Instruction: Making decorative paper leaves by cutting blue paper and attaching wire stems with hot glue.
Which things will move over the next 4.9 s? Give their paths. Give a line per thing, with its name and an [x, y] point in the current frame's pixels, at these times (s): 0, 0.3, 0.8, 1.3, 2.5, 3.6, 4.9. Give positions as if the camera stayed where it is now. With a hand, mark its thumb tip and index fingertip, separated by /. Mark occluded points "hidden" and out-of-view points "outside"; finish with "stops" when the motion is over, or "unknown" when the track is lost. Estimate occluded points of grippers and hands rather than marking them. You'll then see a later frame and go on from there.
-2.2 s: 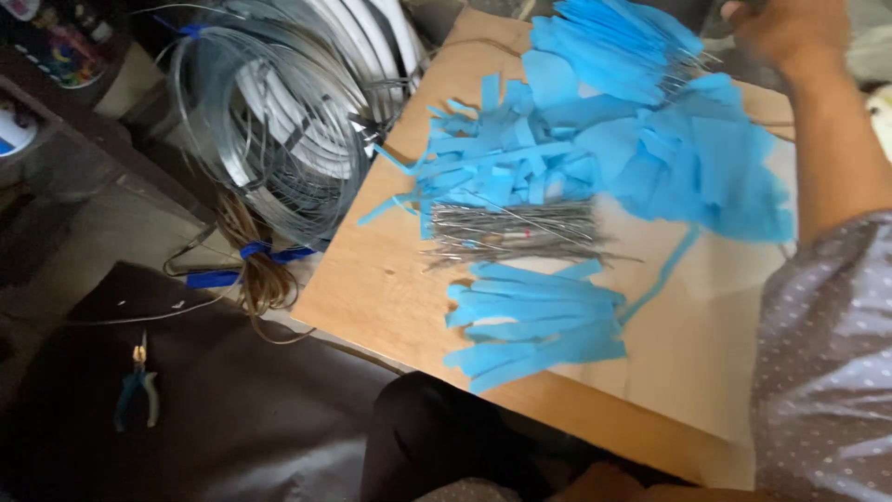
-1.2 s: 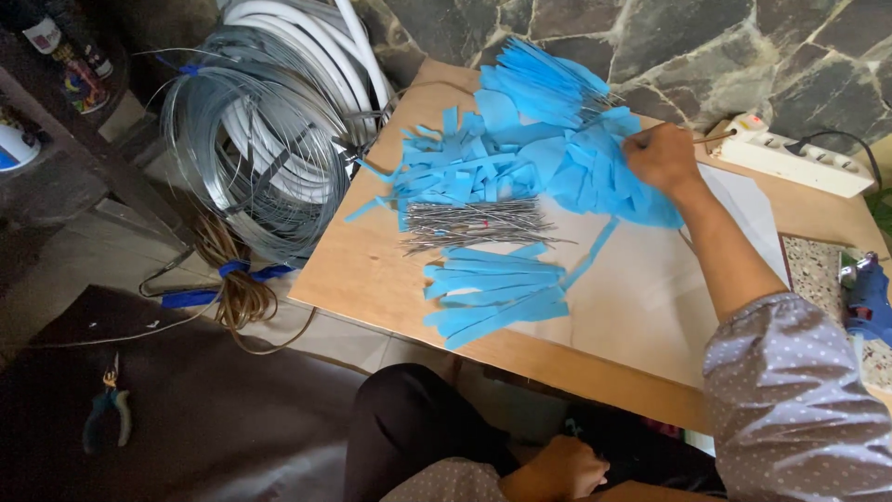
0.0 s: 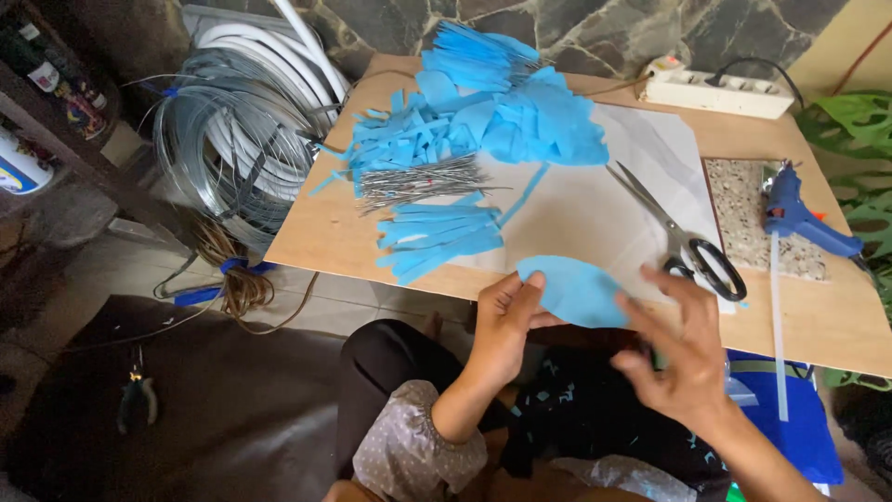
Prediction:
blue paper leaf cutout: [574, 291] [596, 308] [587, 308] [578, 281] [595, 237] stops
left hand: [540, 283]/[558, 285] [564, 288]/[577, 294] [562, 296]/[559, 287] [541, 265]/[550, 268] [484, 392]/[507, 382] [456, 324]/[465, 322] [581, 274]/[578, 243]
right hand: [610, 343]/[618, 297] [608, 320]/[611, 307] [631, 314]/[628, 295] [595, 308]/[603, 289] [561, 396]/[545, 362] [468, 171]/[470, 172] [608, 305]/[599, 307]

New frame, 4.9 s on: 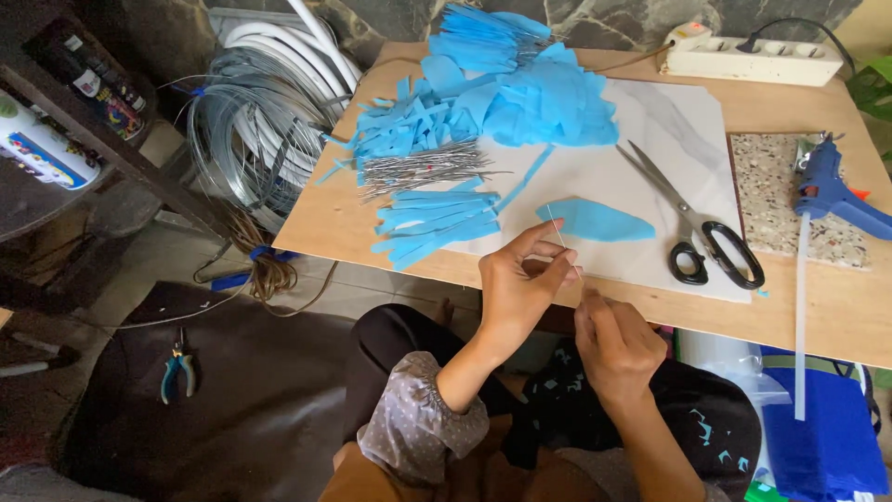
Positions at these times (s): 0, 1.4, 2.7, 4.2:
thin wire stem: [564, 248] [561, 273] [577, 250] [569, 269]
left hand: [567, 258]/[565, 226] [548, 228]/[548, 220] [575, 254]/[576, 230] [545, 218]/[546, 200]
right hand: [598, 290]/[588, 293] [580, 309]/[578, 303] [594, 315]/[589, 300] [585, 311]/[584, 302]

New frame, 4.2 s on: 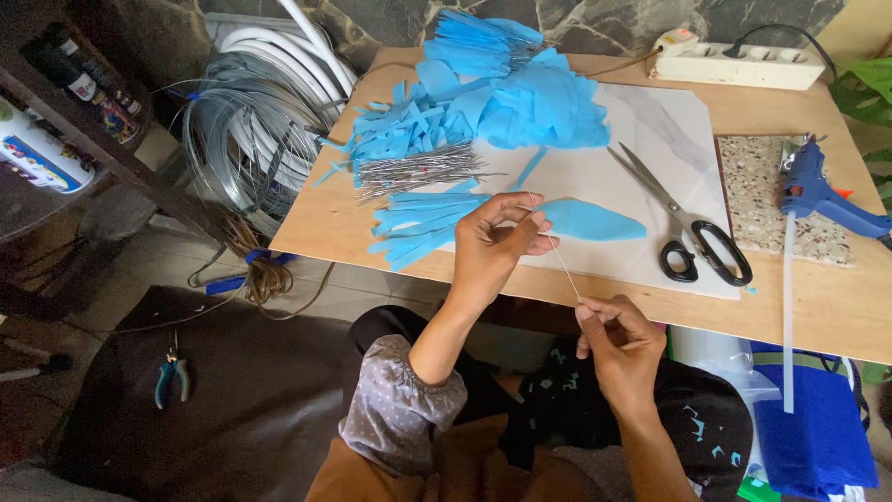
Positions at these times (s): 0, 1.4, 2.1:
left hand: [541, 217]/[541, 200] [552, 219]/[555, 186] [581, 241]/[578, 220]
right hand: [581, 310]/[580, 301] [621, 272]/[619, 266] [670, 252]/[670, 243]

